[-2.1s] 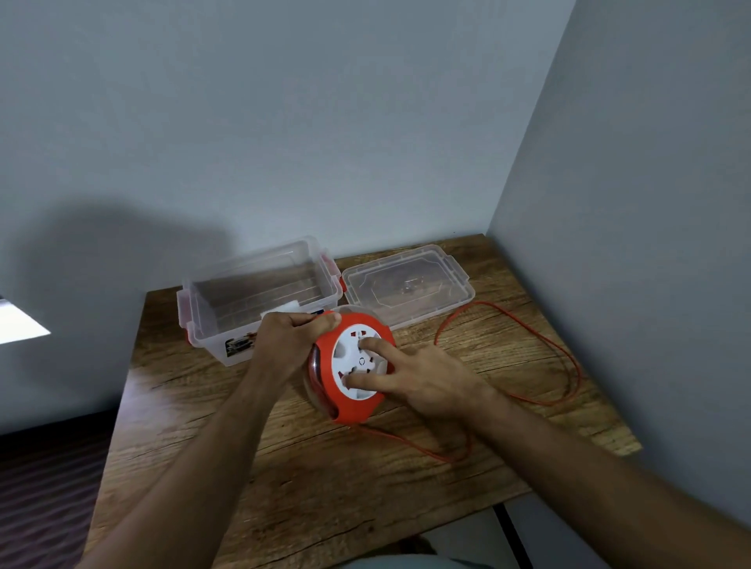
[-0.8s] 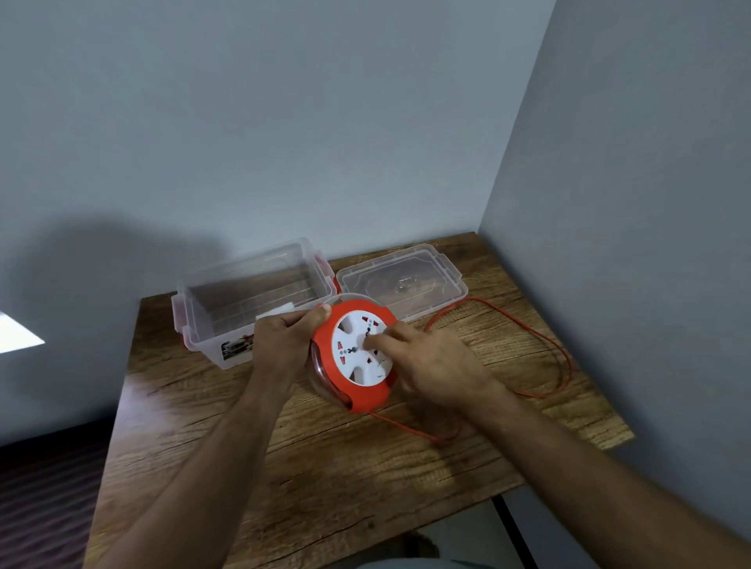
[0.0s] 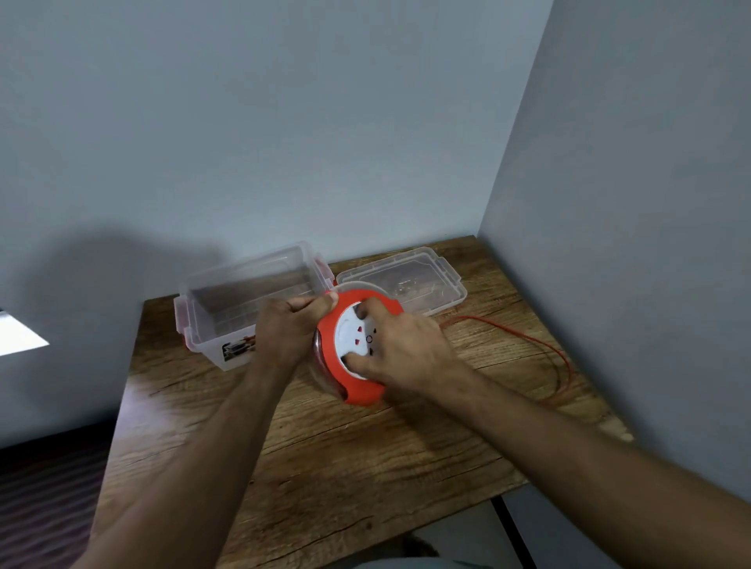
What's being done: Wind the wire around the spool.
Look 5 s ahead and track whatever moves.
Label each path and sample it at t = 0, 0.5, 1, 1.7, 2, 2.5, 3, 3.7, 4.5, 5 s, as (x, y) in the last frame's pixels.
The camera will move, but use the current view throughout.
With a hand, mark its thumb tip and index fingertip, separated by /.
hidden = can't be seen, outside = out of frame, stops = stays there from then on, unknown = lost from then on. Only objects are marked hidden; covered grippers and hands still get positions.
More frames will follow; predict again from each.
red and white extension cord spool: (360, 344) (353, 357) (354, 364) (351, 350) (345, 362) (348, 359) (350, 339) (330, 314) (329, 293) (331, 310)
left hand: (333, 293)/(341, 315) (325, 304)/(333, 321) (329, 308)/(335, 324) (321, 304)/(328, 319) (326, 306)/(329, 324) (335, 300)/(335, 319) (327, 292)/(334, 305) (303, 269)/(309, 280) (300, 251)/(302, 261) (310, 260)/(312, 274)
right hand: (345, 350)/(359, 299) (389, 379)/(355, 357) (364, 387)/(329, 350) (367, 354)/(359, 319) (383, 375)/(339, 370) (382, 375)/(338, 367) (338, 346)/(354, 302) (359, 329)/(321, 323) (355, 314)/(337, 287) (357, 328)/(327, 317)

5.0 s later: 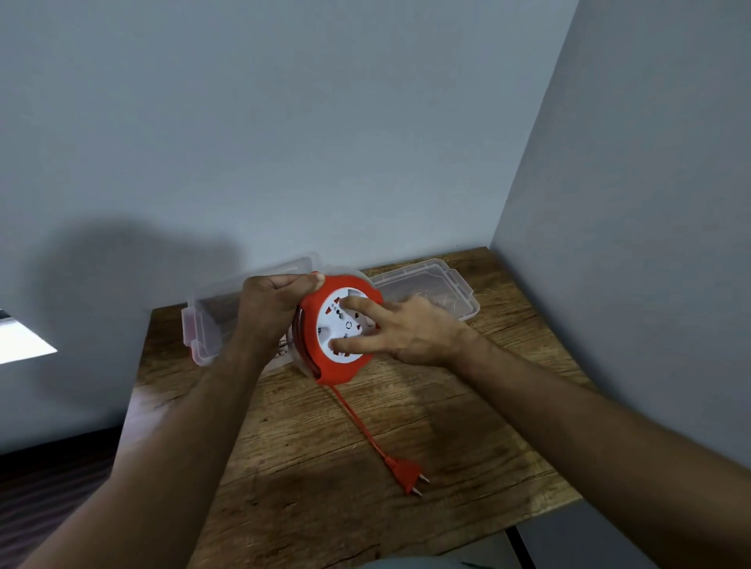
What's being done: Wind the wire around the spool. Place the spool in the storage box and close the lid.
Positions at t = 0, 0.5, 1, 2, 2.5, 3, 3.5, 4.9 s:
red and white extension cord spool: (341, 327) (350, 325) (353, 324) (345, 348) (346, 377) (362, 428) (358, 430) (362, 409)
clear plastic storage box: (246, 314) (246, 314) (246, 314) (246, 314) (246, 314) (246, 314) (265, 318) (297, 345)
left hand: (320, 275)/(323, 289) (326, 274)/(328, 278) (341, 291)/(336, 302) (321, 301)/(323, 313) (302, 359)/(312, 364) (325, 408)/(322, 416) (323, 413)/(315, 418) (321, 410)/(326, 408)
right hand: (368, 345)/(337, 335) (350, 345)/(334, 296) (343, 333)/(359, 290) (359, 362)/(322, 342) (372, 334)/(376, 318) (370, 379)/(375, 375) (308, 325)/(301, 298) (381, 371)/(390, 384)

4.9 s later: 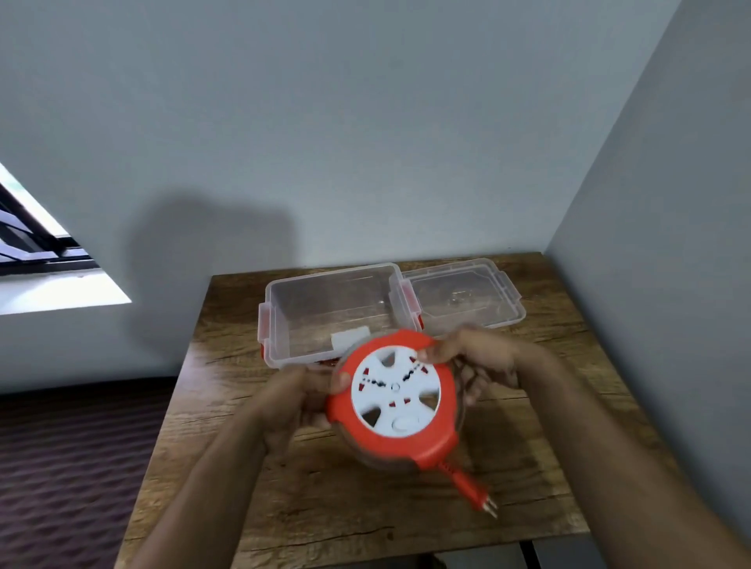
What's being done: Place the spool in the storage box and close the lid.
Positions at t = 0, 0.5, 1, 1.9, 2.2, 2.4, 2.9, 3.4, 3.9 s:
red and white extension cord spool: (394, 394) (330, 278) (333, 320) stops
clear plastic lid: (460, 297) (460, 297) (460, 297) (465, 288) (420, 230) (409, 198) (343, 301) (338, 307) (338, 307)
left hand: (355, 389)/(359, 388) (291, 272)/(283, 273) (306, 316)/(295, 309) (305, 325)/(308, 301) (297, 318)/(303, 314) (282, 303)/(287, 297) (280, 301)/(266, 295) (272, 313)/(260, 303) (279, 328)/(273, 328)
right hand: (417, 361)/(423, 376) (350, 258)/(359, 234) (353, 318)/(357, 306) (422, 320)/(430, 317) (441, 277)/(448, 271) (433, 243)/(447, 230) (409, 314)/(405, 314) (409, 309)/(418, 317) (406, 306)/(408, 309)

